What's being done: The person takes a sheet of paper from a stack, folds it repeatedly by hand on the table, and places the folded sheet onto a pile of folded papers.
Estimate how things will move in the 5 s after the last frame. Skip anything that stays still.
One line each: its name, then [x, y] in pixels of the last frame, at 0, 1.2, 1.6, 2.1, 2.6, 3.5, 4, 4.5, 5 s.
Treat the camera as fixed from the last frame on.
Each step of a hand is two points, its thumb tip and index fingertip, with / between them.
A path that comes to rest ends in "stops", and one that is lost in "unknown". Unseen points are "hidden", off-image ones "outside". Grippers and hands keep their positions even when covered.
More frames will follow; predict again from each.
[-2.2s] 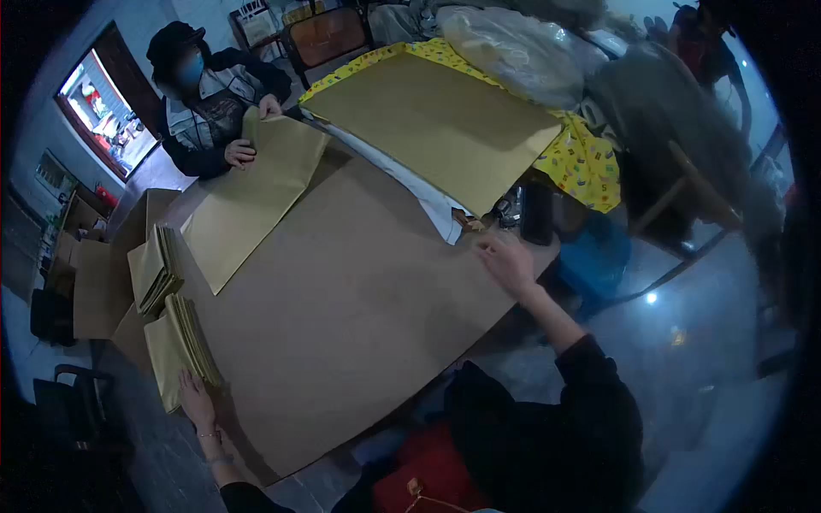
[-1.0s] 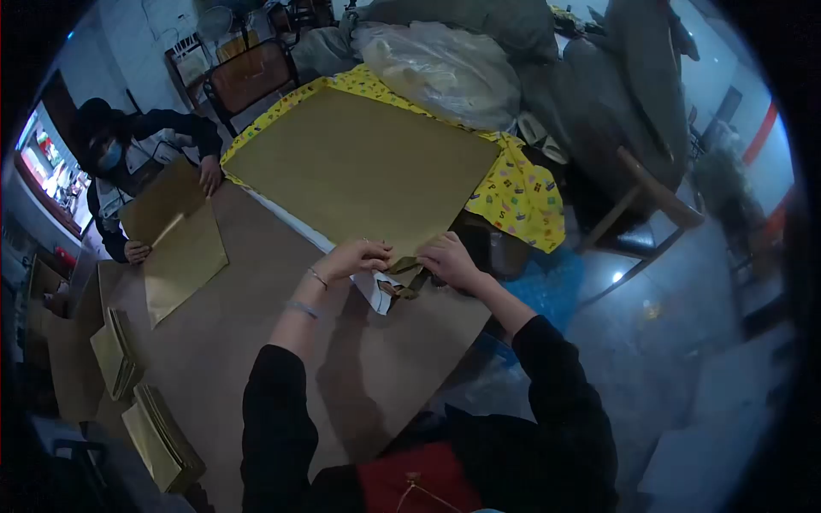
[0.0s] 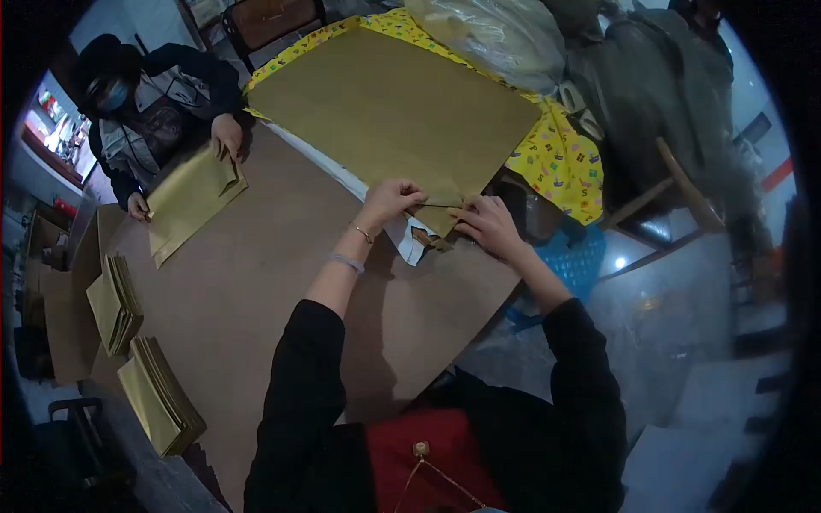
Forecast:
gold paper sheet: [391, 115] [391, 111] [391, 111] [392, 111] [388, 109] [397, 89] [428, 117] [413, 319] [224, 372]
left hand: [424, 195]/[422, 197] [425, 198]/[425, 200] [418, 191]/[416, 187] [422, 191]/[419, 190] [424, 189]/[419, 194] [415, 136]/[407, 144] [380, 218]/[391, 206] [165, 423]/[160, 406] unknown
right hand: [461, 227]/[456, 212] [450, 191]/[458, 185] [457, 233]/[447, 221] [452, 215]/[454, 211] [445, 189]/[452, 185] [442, 239]/[437, 221] [445, 218]/[444, 201] [557, 283]/[545, 275] unknown

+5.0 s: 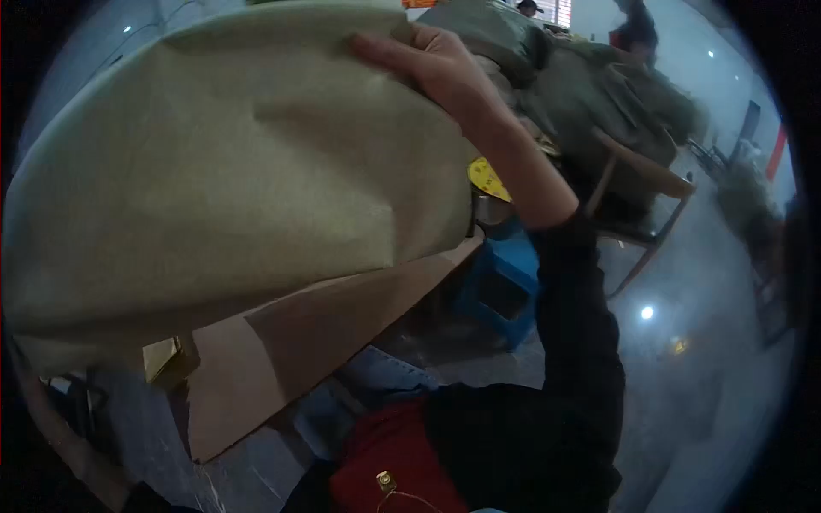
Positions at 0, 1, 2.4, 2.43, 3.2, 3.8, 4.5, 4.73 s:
gold paper sheet: [244, 180] [213, 292] [248, 287] [251, 289] [271, 312] [278, 317] stops
left hand: [24, 298]/[27, 285] [102, 268]/[107, 271] [152, 316]/[154, 313] [157, 322]/[159, 320] [220, 392]/[218, 380] [236, 415]/[240, 402] [237, 416]/[242, 406] [222, 417]/[224, 407]
right hand: [357, 57]/[352, 54] [228, 150]/[231, 153] [312, 184]/[311, 179] [315, 187]/[314, 183] [361, 260]/[359, 249] [381, 263]/[380, 243] stops

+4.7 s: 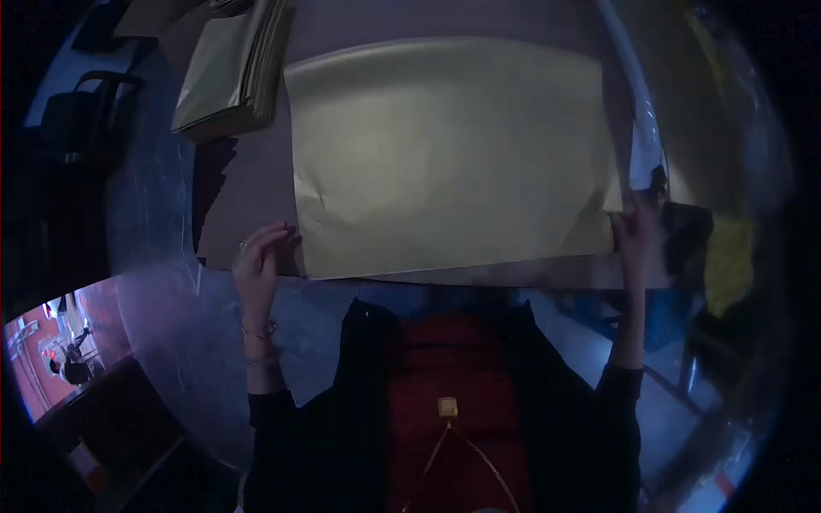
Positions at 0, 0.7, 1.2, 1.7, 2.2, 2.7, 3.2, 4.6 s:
gold paper sheet: [452, 156] [447, 154] [448, 152] [447, 153] [448, 156] [466, 154] [468, 153] [461, 152]
left hand: [273, 244]/[284, 233] [373, 250]/[379, 233] [445, 271]/[458, 248] [442, 267]/[450, 246] stops
right hand: [615, 215]/[630, 189] [616, 217]/[630, 190] [617, 216]/[631, 189] [616, 217]/[630, 191] [617, 213]/[636, 186] [617, 217]/[633, 193] [584, 242]/[592, 224] [614, 230]/[627, 216]

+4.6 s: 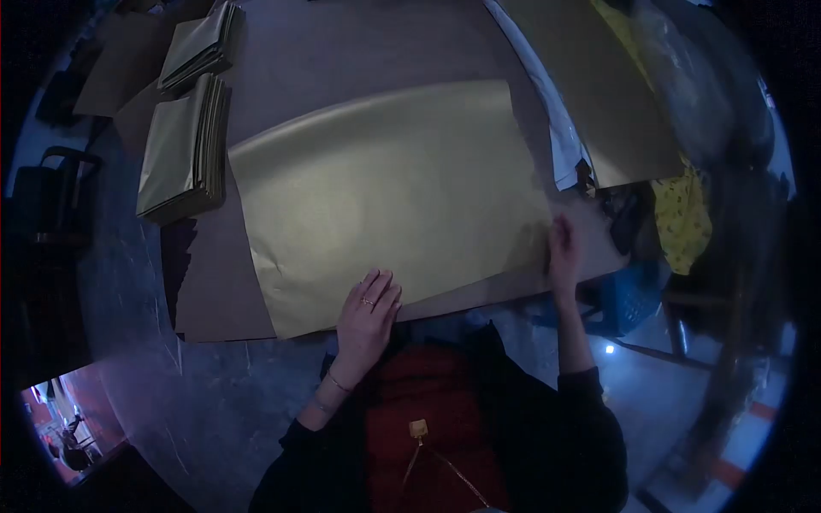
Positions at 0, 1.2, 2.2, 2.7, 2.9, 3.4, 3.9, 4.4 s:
gold paper sheet: [391, 200] [373, 198] [381, 195] [388, 196] [389, 195] [385, 197] [400, 194] [396, 198]
left hand: [396, 304]/[396, 289] [391, 300]/[388, 281] [375, 234]/[382, 215] [359, 132]/[347, 105] [334, 130]/[316, 108] [260, 149]/[235, 140] [255, 155]/[237, 141] [262, 145]/[246, 134]
right hand: [552, 232]/[562, 215] [393, 271]/[374, 244] unknown

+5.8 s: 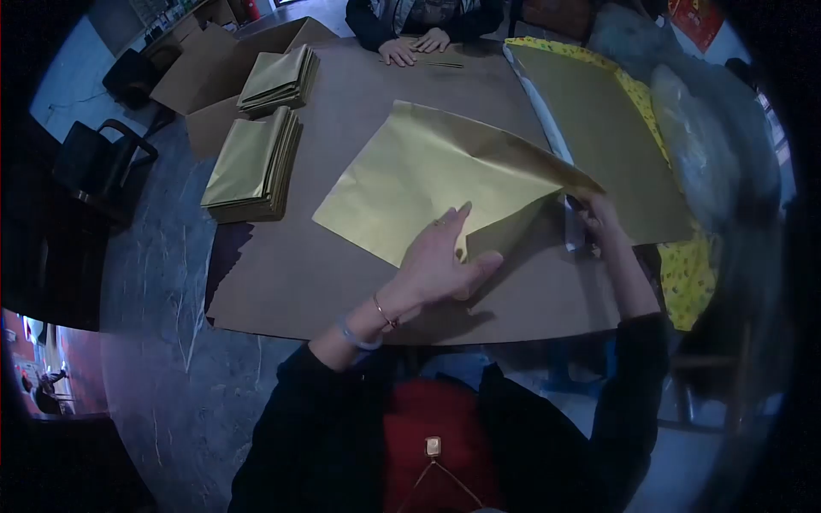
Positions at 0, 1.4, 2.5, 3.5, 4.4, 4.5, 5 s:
gold paper sheet: [449, 182] [420, 246] [422, 234] stops
left hand: [490, 259]/[463, 207] [326, 245]/[327, 245] [332, 259]/[321, 269] [334, 254]/[321, 262] stops
right hand: [578, 190]/[574, 188] [518, 314]/[520, 315] [513, 260]/[519, 270] [513, 258]/[520, 269] [511, 256]/[520, 269] [512, 258]/[520, 270] [512, 259]/[522, 263]

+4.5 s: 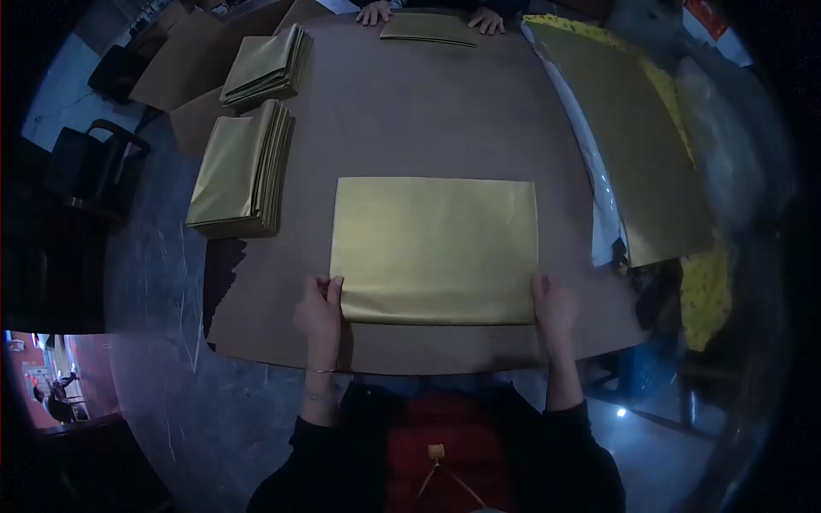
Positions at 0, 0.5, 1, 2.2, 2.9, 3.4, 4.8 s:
left hand: [339, 278]/[324, 284] [338, 278]/[325, 282] [339, 278]/[324, 284] [461, 300]/[467, 271] [470, 296]/[477, 257] [471, 296]/[476, 254] [490, 286]/[489, 259]
right hand: [536, 276]/[542, 287] [535, 277]/[545, 280] [529, 230]/[530, 208] [527, 203]/[533, 186] [532, 281]/[556, 242] [553, 318]/[558, 303] [518, 263]/[528, 238]

